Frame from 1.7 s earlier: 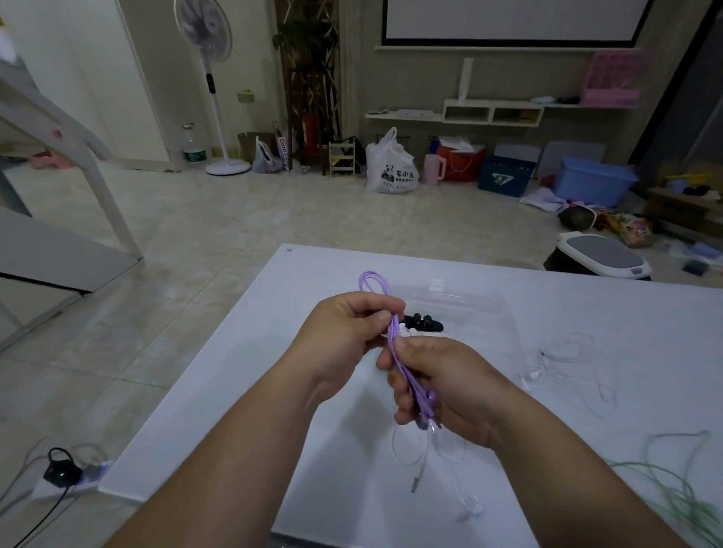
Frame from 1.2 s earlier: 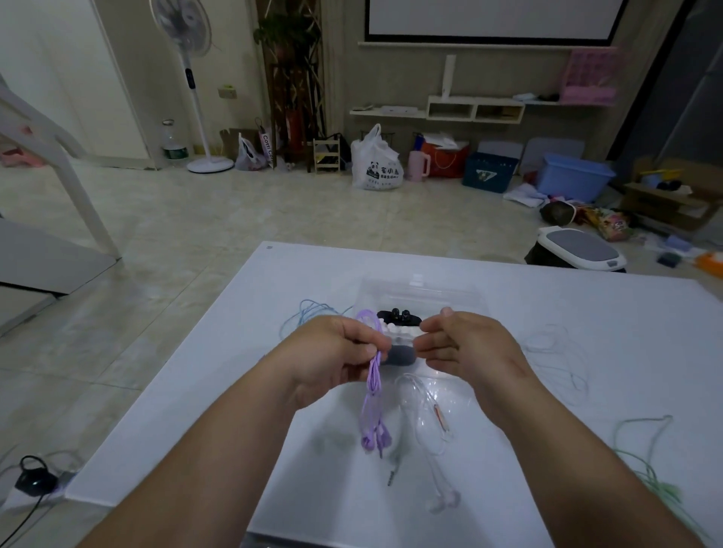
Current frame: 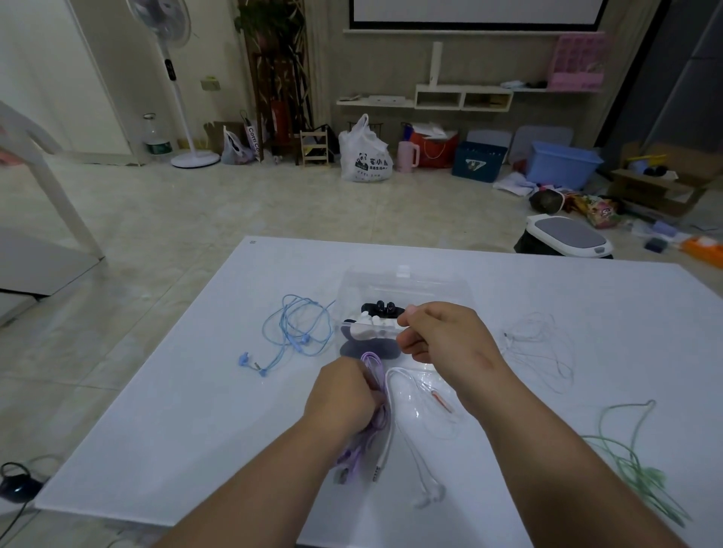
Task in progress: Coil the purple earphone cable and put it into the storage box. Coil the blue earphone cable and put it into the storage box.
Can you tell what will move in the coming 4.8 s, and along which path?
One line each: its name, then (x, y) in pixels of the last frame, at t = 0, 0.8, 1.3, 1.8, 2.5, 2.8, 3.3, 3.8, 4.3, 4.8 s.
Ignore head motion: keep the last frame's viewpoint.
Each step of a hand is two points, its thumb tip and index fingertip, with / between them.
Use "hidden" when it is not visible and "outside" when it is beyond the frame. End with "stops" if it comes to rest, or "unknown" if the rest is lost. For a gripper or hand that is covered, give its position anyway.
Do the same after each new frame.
blue earphone cable: (291, 330) (291, 330) (291, 330) (272, 330) (194, 339) (182, 338) (211, 333) (232, 333) (166, 356) (126, 352)
left hand: (370, 394)/(365, 400) (325, 381)/(333, 384) (310, 352)/(319, 336) (263, 371)/(278, 357) (236, 352)/(245, 327) (263, 358)/(269, 329) (197, 346)/(221, 335) (255, 363)/(265, 362) (258, 338)/(266, 334) (253, 291)/(241, 293)
right hand: (409, 306)/(397, 324) (407, 311)/(396, 325) (382, 320)/(372, 331) (342, 321)/(328, 327) (288, 344)/(280, 358) (282, 336)/(269, 353) (331, 321)/(332, 323) (329, 319)/(317, 322) (308, 299)/(299, 296) (315, 286)/(293, 294)

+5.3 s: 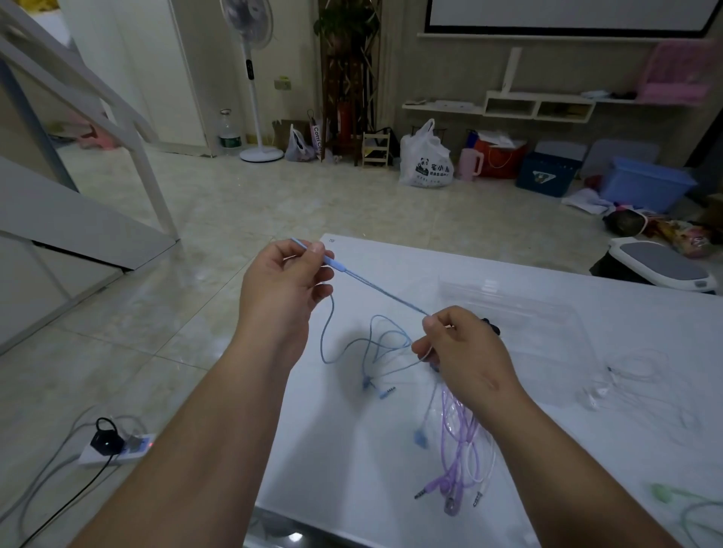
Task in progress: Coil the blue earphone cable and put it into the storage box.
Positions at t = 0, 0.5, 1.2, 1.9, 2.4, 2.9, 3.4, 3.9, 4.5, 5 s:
blue earphone cable: (378, 339) (382, 327) (389, 317) (391, 352) (383, 353) (379, 339) (388, 363) (379, 338) (377, 328) (383, 356)
left hand: (318, 247)/(318, 250) (306, 274)/(320, 233) (334, 268)/(340, 257) (301, 311)/(339, 304) (340, 292)/(354, 305) (265, 262)/(275, 281) (353, 311)/(382, 290) (313, 263)/(316, 272) (291, 307)/(308, 305) (384, 309)/(383, 303)
right hand: (429, 314)/(424, 332) (444, 305)/(427, 317) (394, 324)/(393, 331) (403, 318)/(392, 337) (404, 330)/(413, 350) (419, 310)/(413, 331) (409, 312)/(397, 324) (422, 325)/(425, 339) (434, 303)/(413, 307) (415, 311)/(402, 321)

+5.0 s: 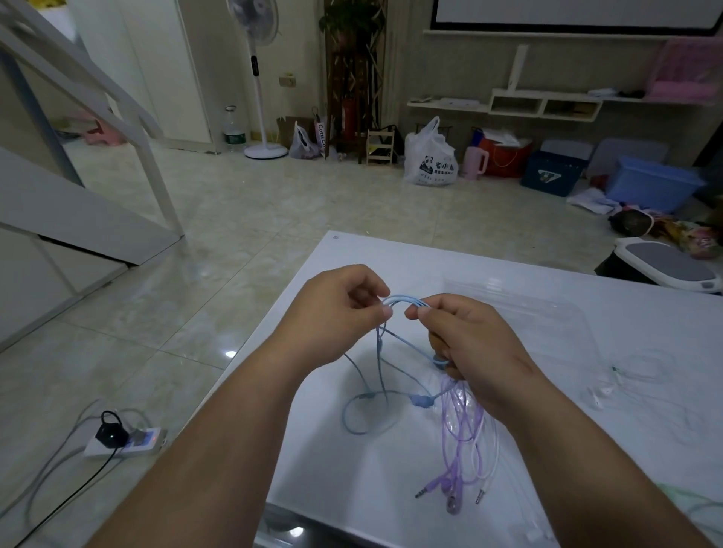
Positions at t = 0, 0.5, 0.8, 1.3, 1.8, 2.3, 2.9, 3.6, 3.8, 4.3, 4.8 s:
blue earphone cable: (387, 353) (380, 340) (382, 315) (382, 321) (376, 331) (370, 371) (377, 373) (388, 333) (397, 344) (394, 354) (390, 344)
left hand: (389, 306)/(387, 300) (392, 300)/(395, 299) (358, 282)/(354, 297) (355, 285)/(356, 293) (354, 286)/(358, 289) (380, 334)/(372, 314) (379, 296)/(384, 304) (323, 267)/(322, 275) (352, 314)/(347, 326) (389, 321)/(396, 308) (334, 270)/(333, 282)
right hand: (420, 308)/(406, 318) (426, 303)/(422, 317) (448, 300)/(445, 311) (436, 296)/(433, 313) (426, 312)/(426, 327) (417, 318)/(418, 325) (414, 309)/(422, 333) (456, 285)/(458, 310) (455, 293)/(447, 307) (432, 300)/(430, 316) (437, 300)/(444, 327)

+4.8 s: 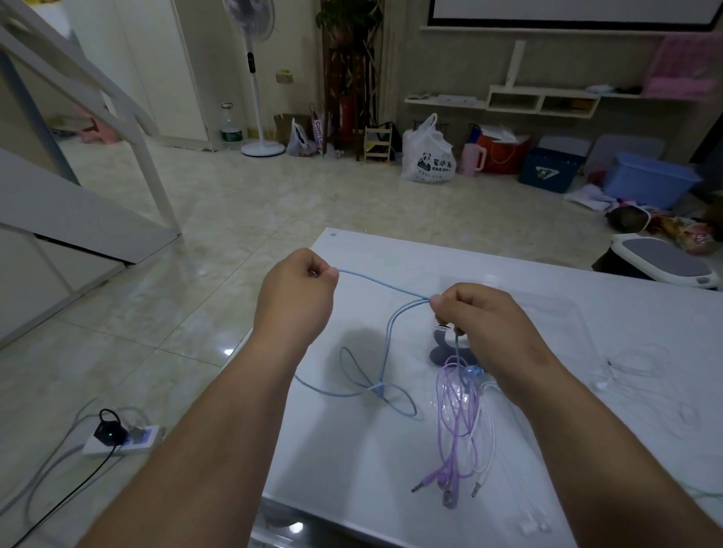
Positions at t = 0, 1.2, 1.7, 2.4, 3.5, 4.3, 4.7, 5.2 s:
blue earphone cable: (386, 339) (385, 324) (384, 302) (392, 319) (383, 296) (380, 280) (384, 275) (386, 281)
left hand: (330, 266)/(329, 278) (376, 319)/(369, 325) (331, 302)/(337, 304) (360, 263)/(361, 266) (307, 244)/(318, 251) (294, 259)/(301, 263) (315, 260)/(314, 272) (330, 242)/(337, 259)
right hand: (433, 296)/(439, 322) (444, 299)/(435, 304) (463, 277)/(454, 291) (427, 292)/(420, 325) (423, 330)/(424, 346) (432, 305)/(447, 337) (433, 302)/(446, 336) (438, 316)/(448, 336)

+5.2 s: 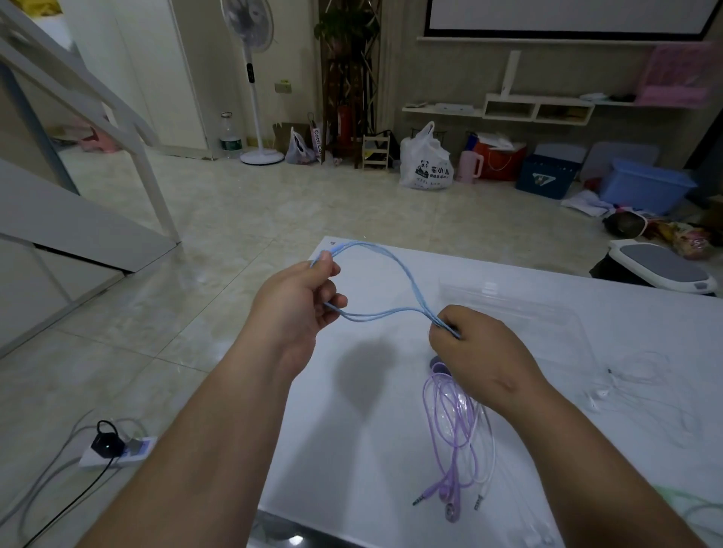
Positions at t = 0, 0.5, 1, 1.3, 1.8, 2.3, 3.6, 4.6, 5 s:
blue earphone cable: (385, 292) (370, 294) (352, 317) (346, 326) (392, 347) (396, 359) (426, 321) (404, 325) (400, 329)
left hand: (329, 253)/(337, 270) (284, 226)/(307, 229) (258, 224)/(286, 229) (274, 241)/(311, 257) (379, 282)/(355, 319) (403, 311)/(371, 344) (389, 311)/(389, 317) (361, 305)/(373, 304) (356, 310)/(375, 306)
right hand: (438, 326)/(448, 346) (430, 325)/(433, 352) (401, 354)/(419, 381) (407, 335)/(415, 372) (442, 303)/(428, 307) (413, 310)/(416, 321) (466, 310)/(474, 312) (431, 310)/(413, 324) (425, 320)/(420, 349)

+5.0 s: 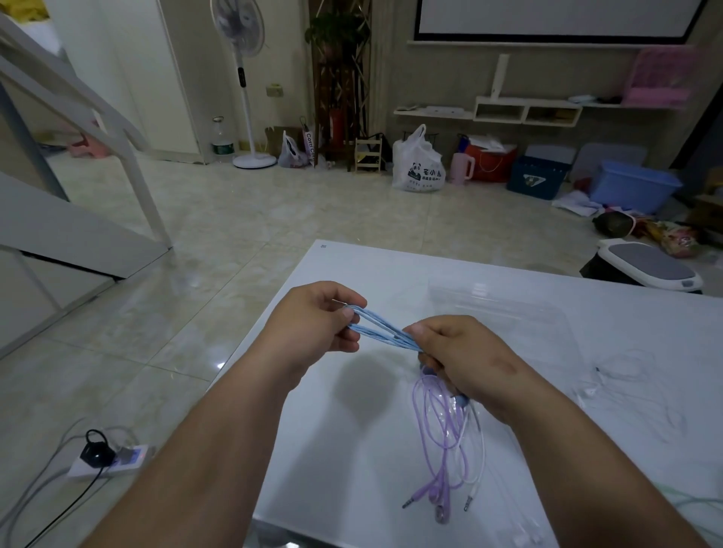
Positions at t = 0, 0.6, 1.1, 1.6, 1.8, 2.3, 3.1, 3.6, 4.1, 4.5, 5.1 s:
blue earphone cable: (387, 331) (377, 326) (384, 304) (403, 299) (401, 309) (406, 328) (394, 430) (401, 426) (425, 438) (423, 436) (420, 435)
left hand: (343, 313)/(362, 309) (329, 295)/(342, 278) (328, 286)/(331, 278) (380, 306)/(415, 294) (390, 306)/(414, 290) (389, 307)/(405, 301) (394, 401)/(415, 410) (405, 403)/(386, 363) (430, 410)/(429, 406) (425, 411)/(409, 400) (387, 414)/(406, 413)
right hand: (412, 322)/(408, 351) (400, 339)/(388, 362) (411, 311)/(404, 340) (416, 308)/(407, 335) (406, 312)/(396, 341) (409, 316)/(388, 339) (482, 337)/(469, 324) (508, 333)/(494, 322) (499, 332)/(488, 322) (505, 331)/(495, 322) (505, 332)/(495, 322)

